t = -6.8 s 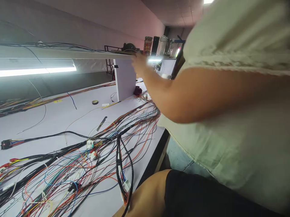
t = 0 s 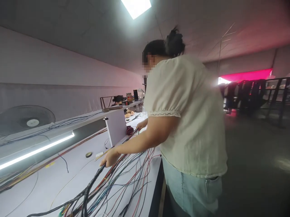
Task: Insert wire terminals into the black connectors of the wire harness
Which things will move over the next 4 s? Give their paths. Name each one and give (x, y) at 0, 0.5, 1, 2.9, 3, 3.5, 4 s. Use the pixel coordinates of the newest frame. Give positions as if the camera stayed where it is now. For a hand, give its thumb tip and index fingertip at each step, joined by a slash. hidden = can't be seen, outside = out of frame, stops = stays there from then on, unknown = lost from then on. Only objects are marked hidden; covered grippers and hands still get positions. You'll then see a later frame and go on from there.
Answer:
forked black-taped harness with white plugs: (88, 189) (88, 189) (88, 189) outside outside (10, 211) outside

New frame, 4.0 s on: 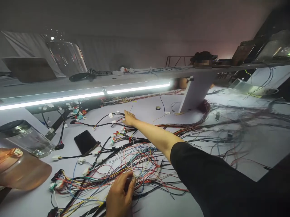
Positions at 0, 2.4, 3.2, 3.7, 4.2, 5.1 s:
forked black-taped harness with white plugs: (125, 118) hidden hidden (140, 124) stops

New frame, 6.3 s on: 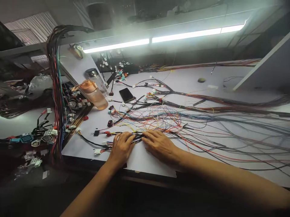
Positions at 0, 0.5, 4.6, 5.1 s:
black-taped harness with colorful plugs: (152, 104) (152, 104) (152, 104) (159, 93)
left hand: (133, 142)/(135, 136) (136, 146)/(137, 136) (197, 114)/(192, 115) (170, 95)/(168, 95)
right hand: (146, 146)/(143, 140) (151, 151)/(148, 146) (156, 147)/(156, 148) (152, 147)/(153, 144)

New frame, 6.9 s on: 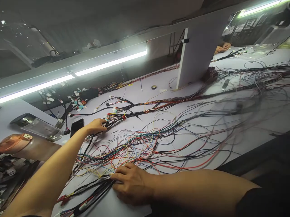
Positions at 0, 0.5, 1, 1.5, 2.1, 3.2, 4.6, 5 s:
black-taped harness with colorful plugs: (111, 123) (113, 118) (116, 116) (119, 116) (115, 122) stops
loose multicolored wire bundle with black connectors: (129, 145) (129, 145) (129, 145) (129, 145) (129, 145) (139, 155) (131, 160) (131, 160)
left hand: (105, 130)/(107, 128) (108, 123)/(111, 117) (117, 115)/(117, 114) (122, 116)/(122, 117) (127, 141)/(123, 128) (116, 171)/(120, 166) (94, 162)/(99, 158) (59, 175)/(58, 164)
right hand: (117, 196)/(120, 188) (117, 194)/(120, 186) (118, 196)/(121, 187) (123, 195)/(119, 188) (118, 199)/(119, 188) (146, 146)/(148, 147) (107, 157)/(103, 149) (149, 149)/(145, 136)

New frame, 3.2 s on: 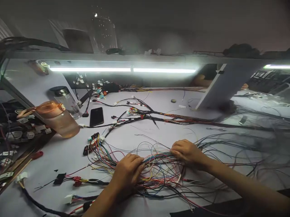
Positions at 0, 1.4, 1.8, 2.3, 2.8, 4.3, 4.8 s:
loose multicolored wire bundle with black connectors: (154, 159) (147, 161) (147, 161) (148, 154) (151, 149) stops
black-sleeved harness with white, red and black plugs: (138, 192) (138, 192) (138, 192) (138, 192) (138, 192) (138, 180) (137, 178)
left hand: (143, 166)/(146, 162) (123, 149)/(125, 148) (77, 152)/(76, 141) (127, 195)/(130, 176) (127, 186)/(117, 169) (134, 185)/(134, 173) (127, 185)/(128, 177)
right hand: (174, 151)/(171, 153) (146, 147)/(140, 139) (176, 155)/(171, 141) (175, 147)/(179, 144) (156, 176)/(148, 165) (145, 189)/(143, 186) (142, 178)/(144, 173)

